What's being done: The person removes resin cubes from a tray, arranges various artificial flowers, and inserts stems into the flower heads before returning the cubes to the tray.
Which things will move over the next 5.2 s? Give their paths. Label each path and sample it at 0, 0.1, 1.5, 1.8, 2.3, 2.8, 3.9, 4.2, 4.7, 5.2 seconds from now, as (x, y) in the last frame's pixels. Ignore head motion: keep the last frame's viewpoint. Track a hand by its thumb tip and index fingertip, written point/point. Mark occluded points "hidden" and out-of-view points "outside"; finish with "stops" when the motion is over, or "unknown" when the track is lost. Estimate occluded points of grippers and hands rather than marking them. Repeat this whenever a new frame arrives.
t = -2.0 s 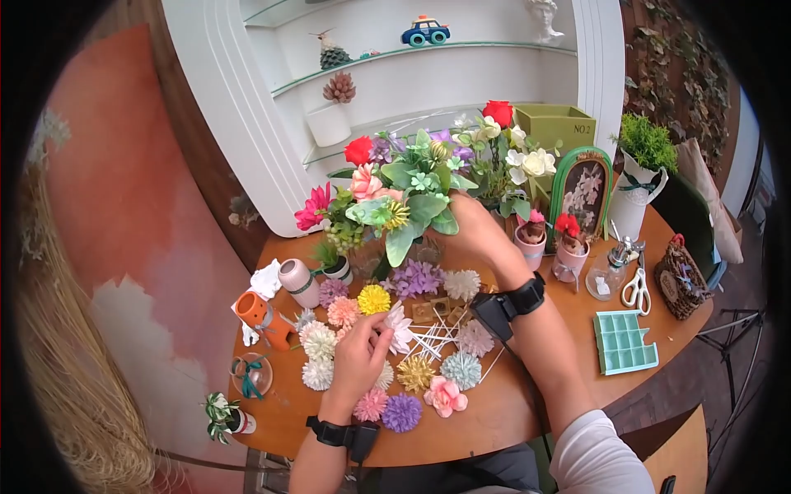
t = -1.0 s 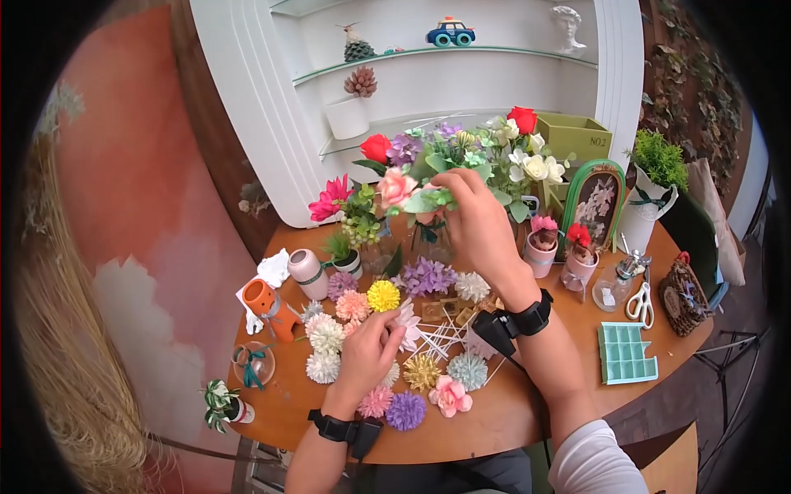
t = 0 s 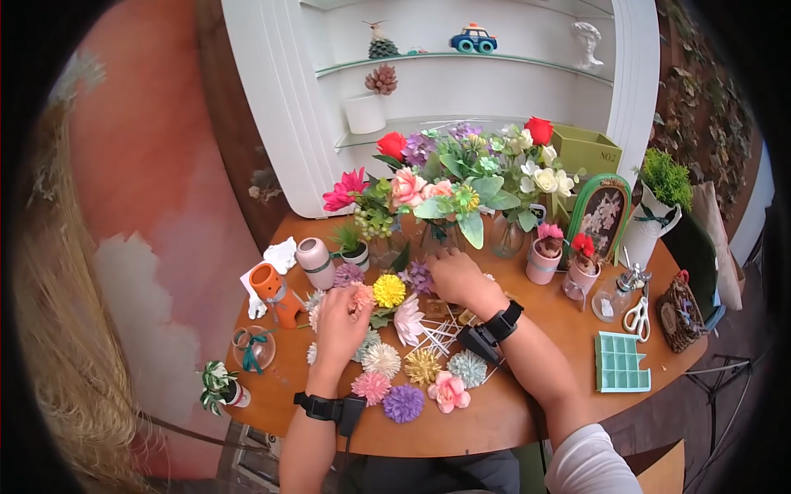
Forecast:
purple hydrangea stem: (420, 277) (420, 279) (471, 202) (491, 226) (459, 136) (387, 62) (370, 167) stops
left hand: (365, 306)/(355, 289) (372, 308)/(361, 290) (357, 305)/(361, 288) (368, 306)/(371, 290) (397, 315)/(376, 284) (386, 309)/(363, 281) (378, 304)/(359, 277) (318, 293)/(309, 281) (341, 313)/(342, 310) (368, 325)/(365, 317)
right hand: (433, 283)/(432, 264) (434, 284)/(433, 268) (446, 268)/(469, 182) (501, 265)/(504, 212) (481, 151)/(465, 129) (397, 66)/(398, 58) (390, 177)/(377, 146) (378, 258)/(367, 211) (434, 334)/(433, 327) (444, 316)/(443, 314)

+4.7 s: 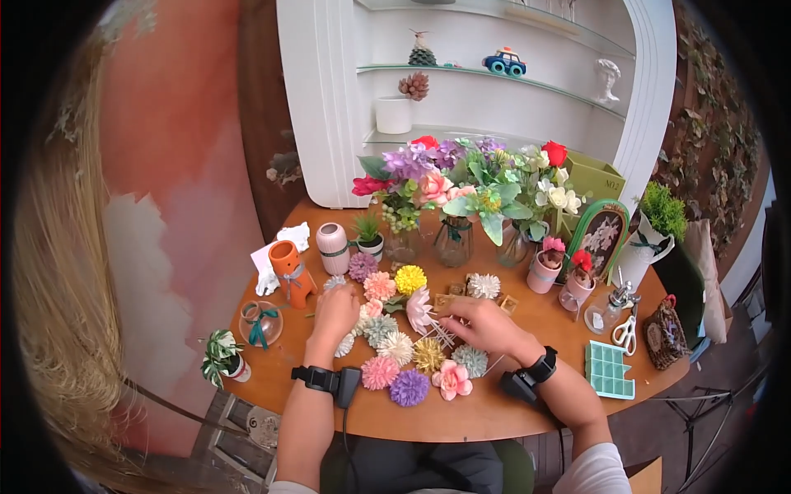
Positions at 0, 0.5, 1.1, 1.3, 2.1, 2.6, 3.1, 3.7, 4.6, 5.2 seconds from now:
large pale pink flower stem: (419, 311) (418, 315) (399, 294) (388, 295) (603, 216) (645, 176) (599, 166) (578, 172) (571, 196) (574, 202)
left hand: (353, 298)/(354, 296) (380, 311)/(377, 304) (382, 297)/(382, 285) (386, 294)/(384, 286) (397, 289)/(392, 270) (396, 288)/(391, 272) (394, 287)/(390, 273) (395, 286)/(390, 272) (389, 283)/(382, 269) (407, 398)/(414, 335)
right hand: (446, 323)/(445, 317) (454, 309)/(453, 307) (453, 311)/(455, 311) (450, 315)/(450, 302) (587, 233)/(593, 213) (641, 179)/(639, 172) (598, 176)/(595, 169) (584, 186)/(578, 170) (580, 233)/(580, 198) (457, 398)/(449, 356)

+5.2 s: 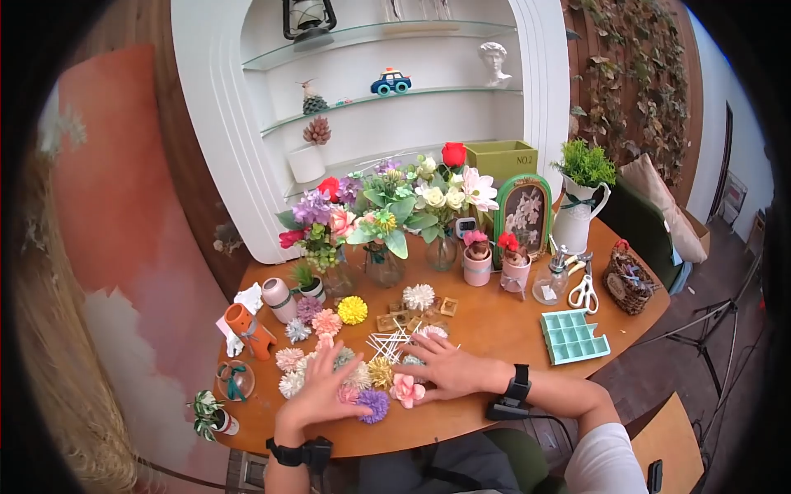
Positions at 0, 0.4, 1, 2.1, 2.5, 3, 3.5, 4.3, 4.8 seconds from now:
purple pompom flower head: (373, 405) (378, 380) (371, 329) (410, 372) (419, 366) (412, 361) (412, 369) (418, 371) (419, 372)
pink pompom flower head: (349, 395) (354, 382) (363, 362) (351, 353) stops
pink rose head: (407, 390) (412, 370) (408, 348) (403, 338) stops
golden pompom flower head: (381, 372) (389, 358) (394, 326) stops
pale blue pompom flower head: (413, 363) (424, 351) (440, 333) (448, 326) stops
grey-green pompom flower head: (344, 359) (354, 345) hidden (359, 317) stops
thin white stem stick: (448, 361) (448, 361) (448, 361) (446, 371) (438, 365) (428, 356) (418, 348) (418, 357) (419, 357)
left hand: (369, 414)/(360, 357) (385, 394)/(376, 359) (377, 339)/(372, 313) (410, 387)/(421, 356) (410, 372)/(409, 354) (417, 375)/(412, 351) (405, 362)/(405, 346) (420, 377)/(422, 364) (421, 374)/(422, 365)
right hand: (416, 403)/(397, 368) (428, 364)/(411, 347) (434, 337)/(435, 308) (450, 375)/(446, 365) (441, 368)/(443, 359) (433, 357)/(425, 347) (432, 351)/(432, 344) stops

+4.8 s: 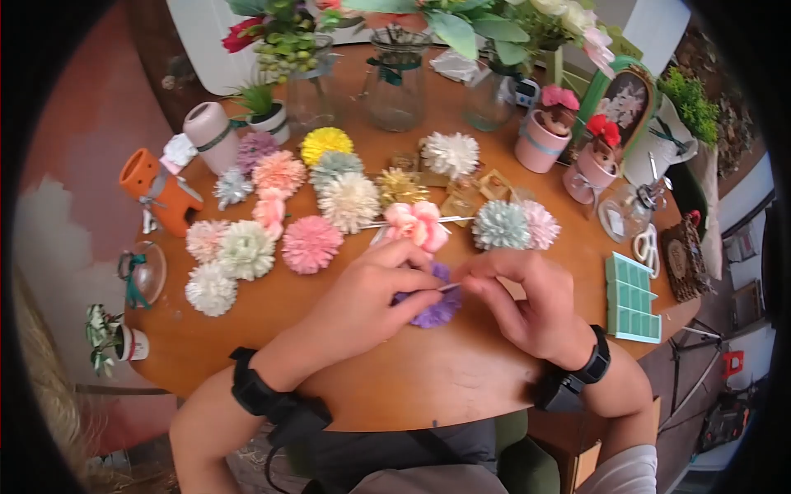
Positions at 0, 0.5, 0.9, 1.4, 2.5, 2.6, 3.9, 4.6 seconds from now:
purple pompom flower head: (429, 296) (439, 289) (422, 249) (219, 166) (125, 179) (114, 180) stops
thin white stem stick: (450, 287) (469, 270) (481, 240) hidden hidden hidden hidden hidden
thin white stem stick: hidden hidden hidden hidden hidden hidden (406, 279) (428, 274)
left hand: (434, 305)/(439, 289) (440, 312)/(445, 275) (400, 273)/(400, 219) (190, 151)/(202, 148) (123, 175)/(93, 182) (98, 183)/(68, 187) (372, 295)/(365, 292) (311, 244)/(296, 210)
right hand: (470, 285)/(480, 271) (484, 260)/(495, 251) (488, 238)/(481, 236) (450, 289)/(444, 275) (445, 297)/(445, 296) (445, 297)/(443, 294) (443, 299)/(438, 287) (445, 296)/(449, 287)

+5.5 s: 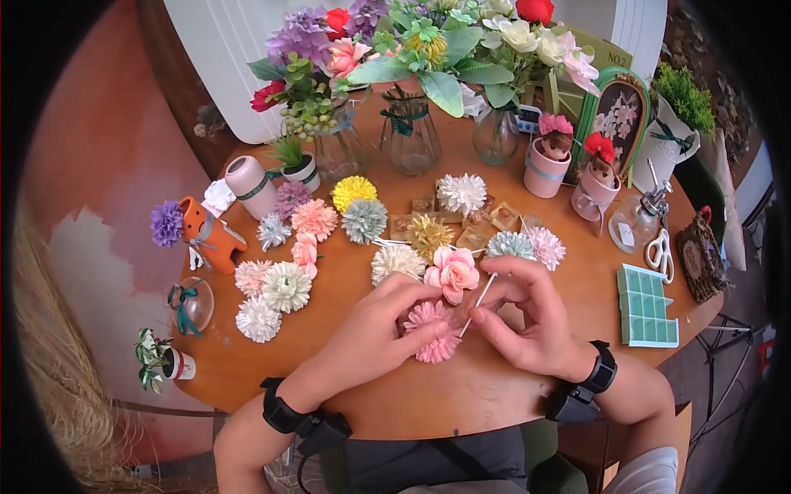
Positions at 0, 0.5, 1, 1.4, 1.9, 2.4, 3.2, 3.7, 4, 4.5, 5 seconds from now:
pink pompom flower head: (431, 331) (435, 336) (437, 342) (437, 342) (434, 342) (429, 320) (180, 183) (197, 200) (216, 208) (232, 212) (248, 216)
thin white stem stick: (477, 305) (476, 308) (466, 318) (463, 327) (472, 307) (480, 287) hidden hidden (230, 238) hidden hidden
left hand: (438, 333)/(443, 300) (434, 348)/(440, 331) (438, 351)/(447, 330) (440, 346)/(443, 329) (439, 340)/(439, 323) (427, 328)/(443, 294) (171, 211)/(168, 198) (181, 218)/(177, 210) (182, 222)/(173, 215) (280, 250)/(264, 228) (257, 219)/(243, 207)
right hand: (477, 313)/(484, 259) (471, 319)/(478, 279) (465, 328)/(464, 305) (460, 333)/(457, 323) (458, 337)/(450, 330) (477, 291)/(480, 276) (468, 297)/(462, 278) (467, 301)/(461, 283) (467, 302)/(462, 284) (467, 310)/(460, 290) (465, 308)/(458, 291)

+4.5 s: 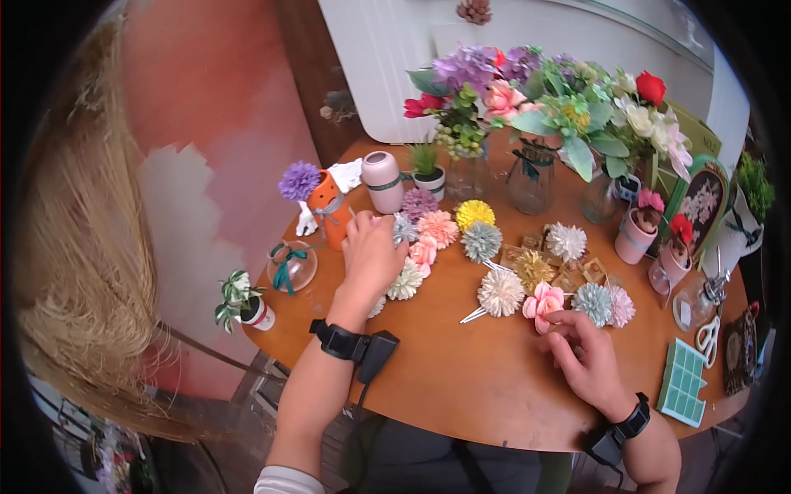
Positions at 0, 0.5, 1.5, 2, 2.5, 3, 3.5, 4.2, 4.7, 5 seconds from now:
pink pompom flower head: (370, 197) (384, 206) (326, 161) stops
cream pompom flower head: (501, 293) (501, 293) (501, 293) (501, 293) (501, 293) (501, 293) (527, 308) (520, 309) (529, 318) (523, 345)
thin white stem stick: (473, 317) (473, 317) (473, 317) (473, 317) (474, 314) (474, 311) (507, 317) (528, 325) (580, 328) (571, 326)
left hand: (399, 245)/(389, 221) (393, 211)/(381, 197) (336, 154)/(315, 157) (451, 256)/(441, 236) (481, 300)/(481, 276) (454, 312)/(458, 302) (483, 317)/(481, 315) (504, 298)/(504, 290) (516, 326)/(522, 313) (517, 348)/(514, 339)
right hand: (551, 338)/(550, 320) (550, 336)/(548, 321) (550, 344)/(548, 325) (542, 358)/(540, 349) (537, 357)/(533, 350) (536, 354)/(529, 346) (536, 356)/(533, 342) (549, 343)/(542, 336) (561, 327)/(553, 315) (574, 325)/(565, 321)

